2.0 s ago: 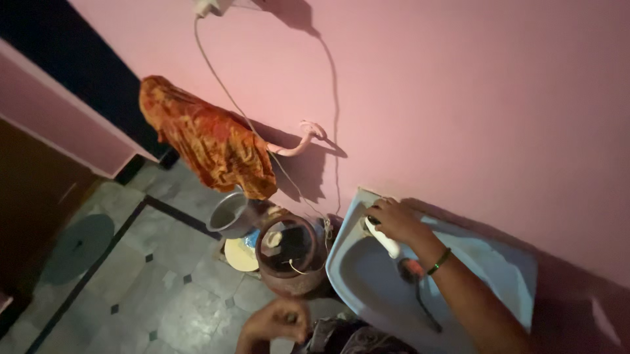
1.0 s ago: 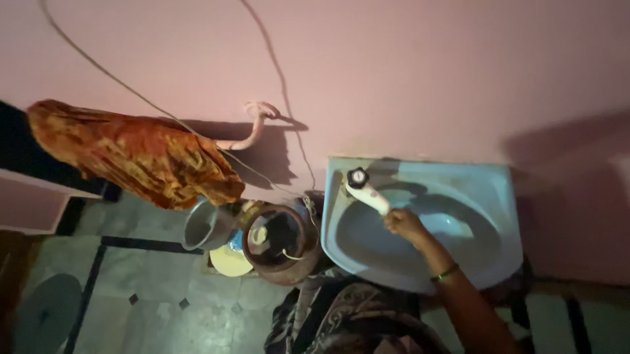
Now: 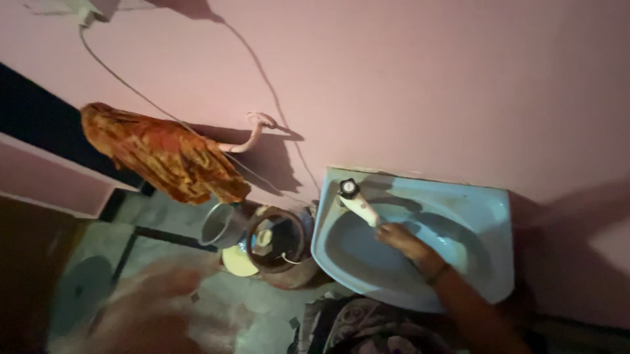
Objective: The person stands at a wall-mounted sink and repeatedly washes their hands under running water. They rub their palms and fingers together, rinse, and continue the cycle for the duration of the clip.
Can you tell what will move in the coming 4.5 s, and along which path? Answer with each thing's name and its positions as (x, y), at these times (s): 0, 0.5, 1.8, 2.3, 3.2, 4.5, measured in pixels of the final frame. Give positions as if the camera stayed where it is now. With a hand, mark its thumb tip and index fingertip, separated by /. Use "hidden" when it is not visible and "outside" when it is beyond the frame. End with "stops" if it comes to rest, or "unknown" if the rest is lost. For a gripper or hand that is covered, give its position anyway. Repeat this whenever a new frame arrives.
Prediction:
red scrub brush with handle: (397, 247) (396, 256) hidden (398, 242) (394, 217) (376, 198)
black tap knob: (348, 188) (348, 188) (332, 192) (332, 194) (331, 189) (329, 194)
left hand: (235, 272)/(242, 252) (366, 230)/(368, 234) (348, 196)/(343, 184) (349, 194)/(344, 190) (348, 189)/(341, 193) (334, 202)/(335, 193)
right hand: (373, 232)/(374, 236) (398, 260)/(395, 247) (366, 244)/(372, 242) (394, 236)/(400, 237) (395, 217)/(397, 211) (379, 207)/(374, 191)

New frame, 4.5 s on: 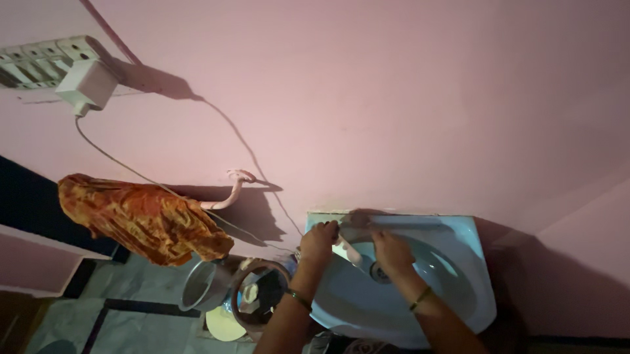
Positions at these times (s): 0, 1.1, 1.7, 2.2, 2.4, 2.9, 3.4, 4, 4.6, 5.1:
red scrub brush with handle: (374, 231) (482, 277) (431, 270) (398, 289) (386, 296) (362, 281) (404, 285) (366, 239) (417, 244) (462, 249)
right hand: (378, 239)/(371, 224) (481, 279)/(483, 267) (418, 270)/(422, 274) (370, 276)/(365, 273) (405, 281)/(406, 278) (382, 285)/(382, 281) (394, 285)/(394, 282) (372, 241)/(370, 235) (419, 255)/(423, 250) (457, 252)/(454, 243)

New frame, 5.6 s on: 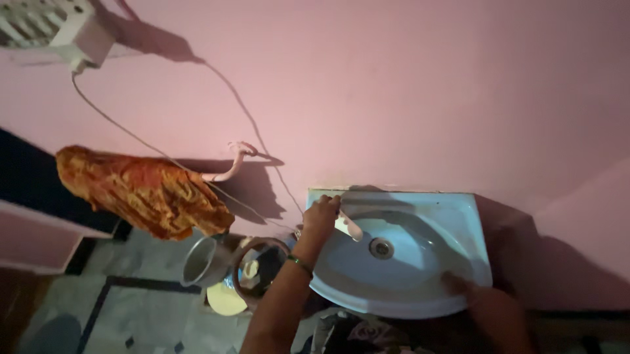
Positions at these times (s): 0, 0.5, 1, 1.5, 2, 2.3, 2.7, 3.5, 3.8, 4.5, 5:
red scrub brush with handle: (467, 288) (407, 285) (361, 254) (418, 275) (349, 272) (426, 257) (415, 258) (394, 260) (387, 261) stops
right hand: (454, 285)/(455, 281) (397, 280)/(412, 290) (365, 258)/(363, 251) (405, 269)/(413, 270) (358, 274)/(356, 270) (426, 253)/(432, 254) (365, 250)/(367, 245) (362, 225)/(354, 226) (380, 211)/(379, 213) (362, 237)/(363, 237) (424, 283)/(431, 286)

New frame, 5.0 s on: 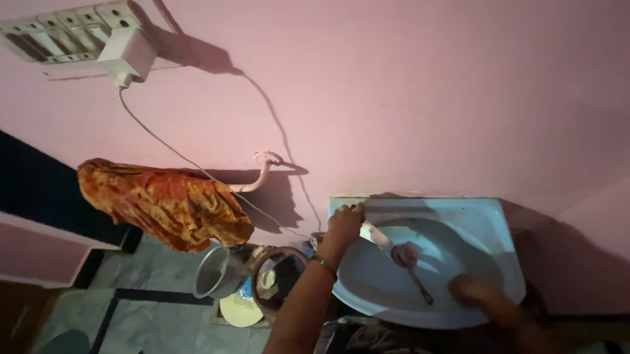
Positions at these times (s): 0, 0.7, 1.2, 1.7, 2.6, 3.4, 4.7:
red scrub brush with handle: (413, 273) (449, 257) (419, 284) (372, 269) (458, 271) (469, 276) (429, 237)
right hand: (446, 292)/(452, 294) (445, 260)/(455, 257) (415, 285)/(415, 284) (382, 280)/(378, 269) (442, 268)/(460, 273) (452, 265)/(454, 267) (434, 245)/(432, 235)

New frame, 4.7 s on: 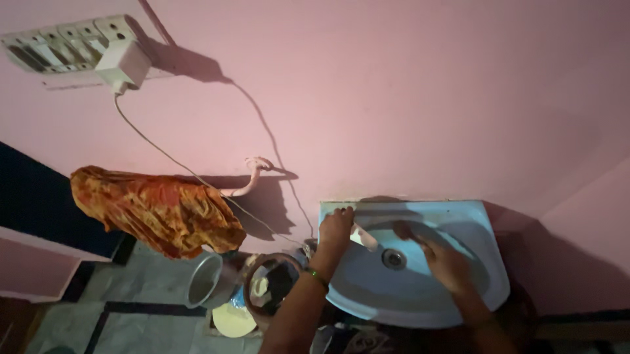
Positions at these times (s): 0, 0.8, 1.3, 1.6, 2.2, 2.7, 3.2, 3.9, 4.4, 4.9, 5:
red scrub brush with handle: (417, 240) (434, 236) (488, 244) (406, 233) (401, 228) (476, 230) (485, 253) (418, 326) (354, 320) (338, 283) (361, 299)
right hand: (423, 248)/(422, 239) (434, 246)/(433, 238) (464, 247)/(461, 233) (409, 247)/(407, 238) (409, 247)/(405, 230) (476, 245)/(475, 224) (488, 272)/(487, 259) (412, 284)/(412, 266) (361, 344)/(358, 313) (350, 299)/(341, 280) (371, 310)/(365, 295)

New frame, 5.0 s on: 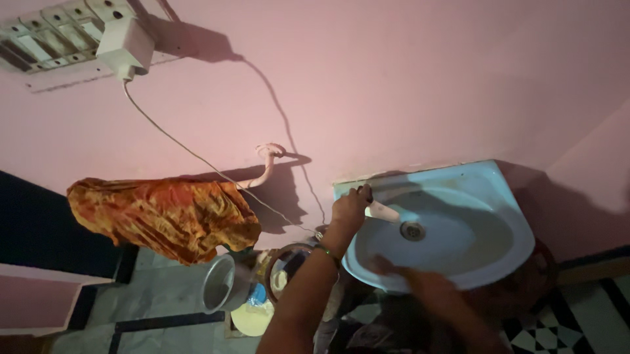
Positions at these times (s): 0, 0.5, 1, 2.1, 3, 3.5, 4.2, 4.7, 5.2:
red scrub brush with handle: (396, 270) (395, 256) (393, 257) (469, 227) (412, 253) (467, 225) (464, 222) (439, 217) (409, 212)
right hand: (409, 279)/(399, 266) (400, 259)/(395, 256) (407, 257)/(406, 256) (462, 228)/(468, 230) (416, 252)/(419, 255) (470, 219)/(470, 221) (451, 223)/(462, 226) (451, 219)/(434, 213) (423, 222)/(409, 212)

